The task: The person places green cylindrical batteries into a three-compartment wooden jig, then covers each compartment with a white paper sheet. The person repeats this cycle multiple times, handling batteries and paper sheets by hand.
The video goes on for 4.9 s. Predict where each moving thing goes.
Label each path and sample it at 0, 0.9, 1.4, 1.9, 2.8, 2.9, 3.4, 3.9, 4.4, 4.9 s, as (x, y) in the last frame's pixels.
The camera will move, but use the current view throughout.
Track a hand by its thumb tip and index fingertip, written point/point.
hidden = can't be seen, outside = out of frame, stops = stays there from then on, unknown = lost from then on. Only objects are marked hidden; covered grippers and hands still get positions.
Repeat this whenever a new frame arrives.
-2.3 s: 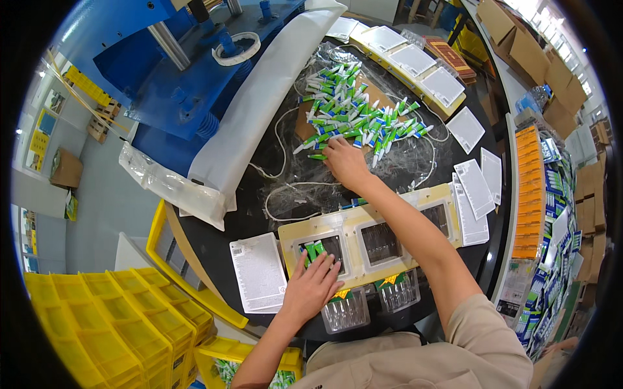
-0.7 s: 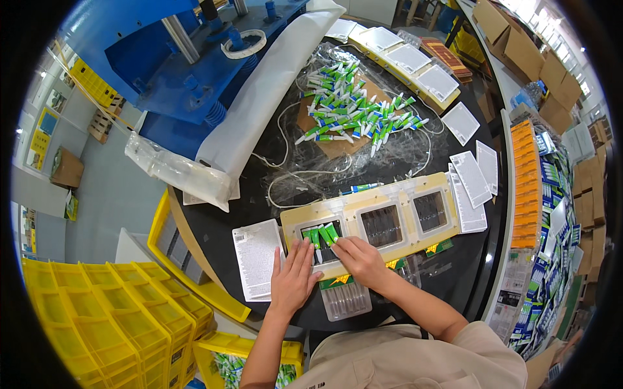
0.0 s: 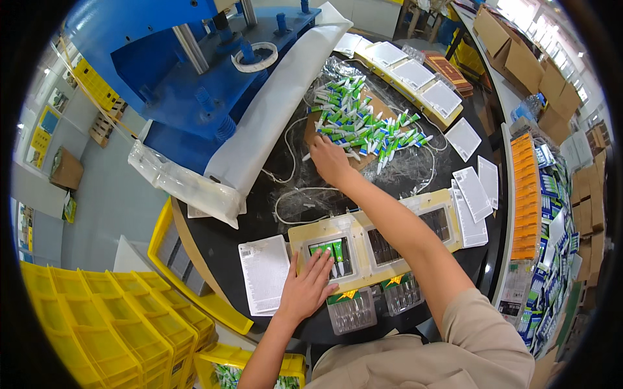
green and white tube: (311, 153) (345, 250) (347, 255) stops
green and white tube: hidden (338, 157) (337, 156) (382, 238) (377, 242) stops
green and white tube: hidden (318, 159) (318, 159) (306, 163) (385, 247) stops
green and white tube: (371, 205) (371, 205) (371, 205) (371, 205) (356, 207) (353, 207) (399, 203) (389, 236) (388, 243) (388, 243)
green and white tube: hidden hidden hidden hidden hidden hidden hidden hidden (388, 172) (406, 203)
left hand: (337, 288)/(331, 260) (338, 284)/(336, 259) (332, 260)/(334, 238) (315, 181)/(320, 173) (375, 264)/(377, 255) (381, 269)/(388, 260) (376, 262)/(379, 245) (364, 280)/(364, 247) (372, 279)/(374, 248) (349, 166)/(345, 148)
right hand: (319, 159)/(316, 153) (347, 270)/(349, 259) (346, 162)/(349, 156) (387, 248)/(385, 239) (360, 209)/(358, 204) (360, 207)/(358, 203) (400, 214)/(398, 203) (387, 248)/(388, 239) (390, 180)/(389, 176) (406, 212)/(405, 201)

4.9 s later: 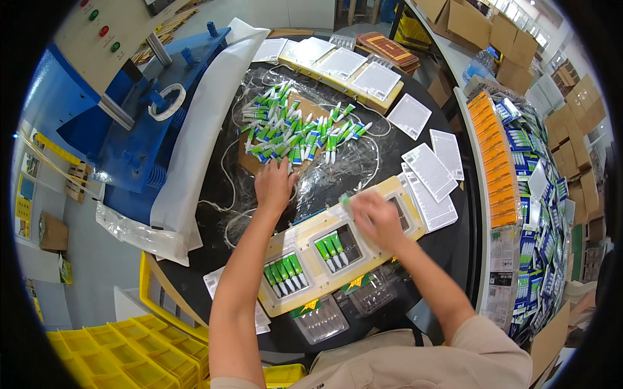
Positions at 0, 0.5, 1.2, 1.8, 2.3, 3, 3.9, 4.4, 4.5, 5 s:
green and white tube: (348, 203) (346, 244) stops
green and white tube: hidden (282, 162) (348, 235) stops
green and white tube: hidden hidden (384, 184) (375, 221) (382, 229) (377, 218) stops
green and white tube: hidden hidden hidden hidden hidden hidden (410, 212) (394, 210) stops
green and white tube: hidden hidden hidden hidden hidden hidden hidden hidden (355, 131) (345, 122)
left hand: (290, 176)/(283, 160) (293, 176)/(299, 164) (359, 261)/(363, 249) (357, 269)/(349, 241) (353, 268)/(341, 240) (320, 203)/(311, 189) (377, 238)/(380, 223) (385, 250)/(377, 225) stops
right hand: (353, 211)/(348, 201) (351, 233)/(350, 224) (378, 191)/(376, 180) (373, 235)/(372, 224) (377, 238)/(378, 227) (374, 169)/(368, 164) (400, 237)/(396, 226) (390, 233)/(383, 224) (390, 230)/(383, 224) (343, 135)/(338, 131)

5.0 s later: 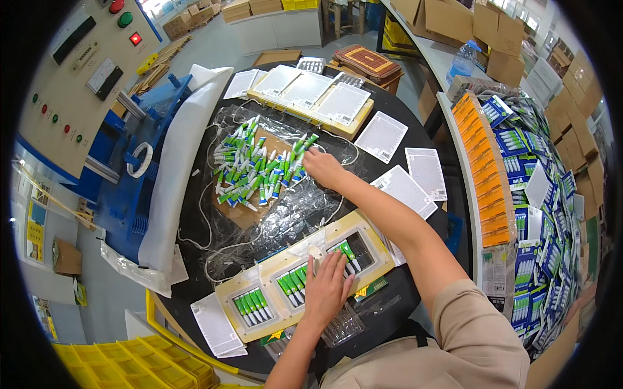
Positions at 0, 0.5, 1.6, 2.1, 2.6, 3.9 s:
green and white tube: (310, 154) (361, 242) (355, 248) (355, 248) (355, 248) hidden
green and white tube: hidden hidden (366, 244) (352, 238) (355, 238) hidden
white printed card: (405, 192) (405, 192) (405, 192) (405, 192) (398, 193) (355, 259)
white printed card: hidden hidden hidden (406, 234) (406, 234) (405, 221)
right hand: (312, 166)/(307, 162) (366, 253)/(363, 245) (378, 255)/(373, 245) (366, 254)/(362, 241) (406, 213)/(395, 199) (398, 262)/(383, 244)

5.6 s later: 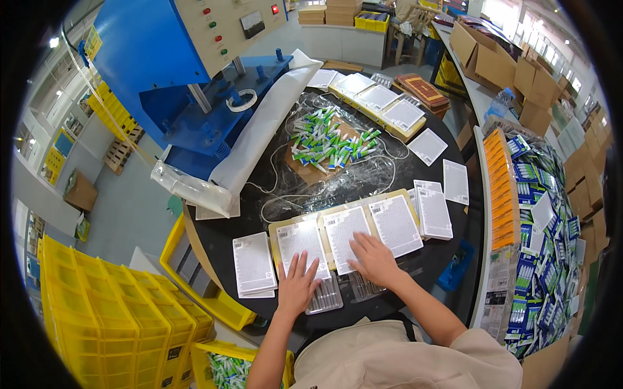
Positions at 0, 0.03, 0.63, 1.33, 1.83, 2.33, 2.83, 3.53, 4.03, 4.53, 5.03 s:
sealed blister pack with white card back: (403, 115) (403, 115) (403, 115) (403, 115) (368, 236) (355, 223) (384, 222) (526, 236) hidden hidden hidden
sealed blister pack with white card back: (377, 97) (377, 97) (377, 97) (377, 97) (377, 97) (360, 243) (393, 236) (522, 243) hidden hidden hidden
sealed blister pack with white card back: (354, 85) (354, 85) (354, 85) (354, 85) (354, 85) (354, 85) (402, 226) (521, 249) hidden hidden hidden
clear plastic blister tray: hidden hidden hidden hidden (343, 310) (343, 310) (343, 310) (335, 301) (332, 300) (297, 247) (294, 247)
clear plastic blister tray: hidden hidden hidden hidden (383, 291) (383, 291) (383, 291) (383, 291) (378, 285) (377, 284) (367, 285)
round black turntable: (331, 170) (331, 170) (336, 171) (341, 176) (341, 176) (329, 184) (332, 180) stops
left hand: (319, 281)/(316, 259) (319, 281)/(316, 258) (241, 286)/(248, 278) (247, 333)/(261, 328) (252, 321)/(268, 308) (218, 293)/(236, 282) (207, 282)/(215, 278) (308, 313)/(307, 310) (304, 310)/(303, 309) (292, 262)/(293, 258) (355, 317)/(357, 308)
right hand: (349, 267)/(351, 244) (346, 263)/(349, 238) (469, 214)/(475, 219) (393, 316)/(389, 322) (374, 273)/(368, 255) (351, 271)/(358, 252) (378, 269)/(384, 253) (535, 265)/(532, 261) (374, 312)/(379, 303) (376, 306)/(378, 303) (363, 303)/(363, 301)

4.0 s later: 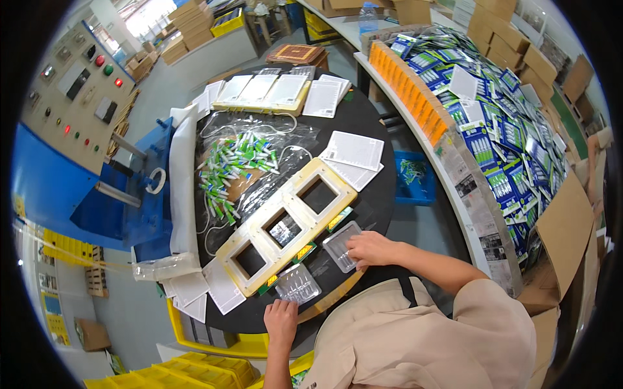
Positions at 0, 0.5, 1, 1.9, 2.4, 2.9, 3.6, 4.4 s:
clear plastic blister tray: (295, 287) (246, 259) stops
clear plastic blister tray: (345, 246) (343, 245) (334, 252) (288, 227) (286, 227) stops
clear plastic blister tray: hidden hidden hidden hidden (298, 223) (317, 196) stops
green and white tube: hidden hidden hidden hidden hidden (227, 216) (221, 216) (237, 263)
green and white tube: hidden hidden hidden hidden hidden hidden (274, 192) (241, 255)
left hand: (296, 307)/(295, 306) (259, 273)/(259, 270) (341, 286)/(336, 277) (322, 279)/(316, 275) (320, 255)/(301, 242) (317, 246)/(296, 235) (235, 217)/(228, 219) (258, 280)/(254, 268)
right hand: (358, 271)/(356, 260) (357, 265)/(356, 261) (342, 269)/(341, 268) (300, 242)/(298, 239) (296, 239)/(295, 238) (330, 204)/(325, 202) (275, 197)/(275, 193) (267, 260)/(263, 256)

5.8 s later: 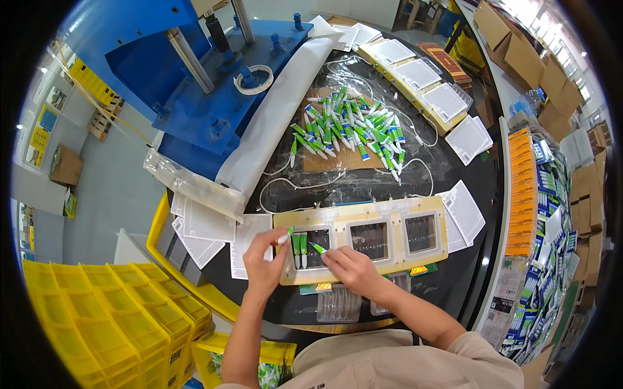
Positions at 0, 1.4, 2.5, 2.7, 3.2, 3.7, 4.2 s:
green and white tube: (286, 235) (328, 243) (319, 248) (319, 248) (319, 248) (319, 248) hidden
green and white tube: hidden hidden (327, 162) (344, 234) (327, 244) stops
green and white tube: hidden hidden hidden hidden (303, 149) (294, 152) (329, 220)
green and white tube: hidden hidden hidden (324, 154) (324, 154) (320, 152) (373, 238)
left hand: (287, 243)/(283, 232) (315, 266)/(318, 254) (299, 265)/(292, 248) (273, 208)/(266, 201) (285, 212)/(282, 202) (297, 160)/(285, 155) (318, 233)/(318, 219)
right hand: (333, 267)/(330, 260) (338, 263)/(333, 253) (337, 170)/(343, 169) (356, 243)/(361, 241) (327, 262)/(332, 253) (325, 163)/(327, 155) (375, 252)/(376, 242)

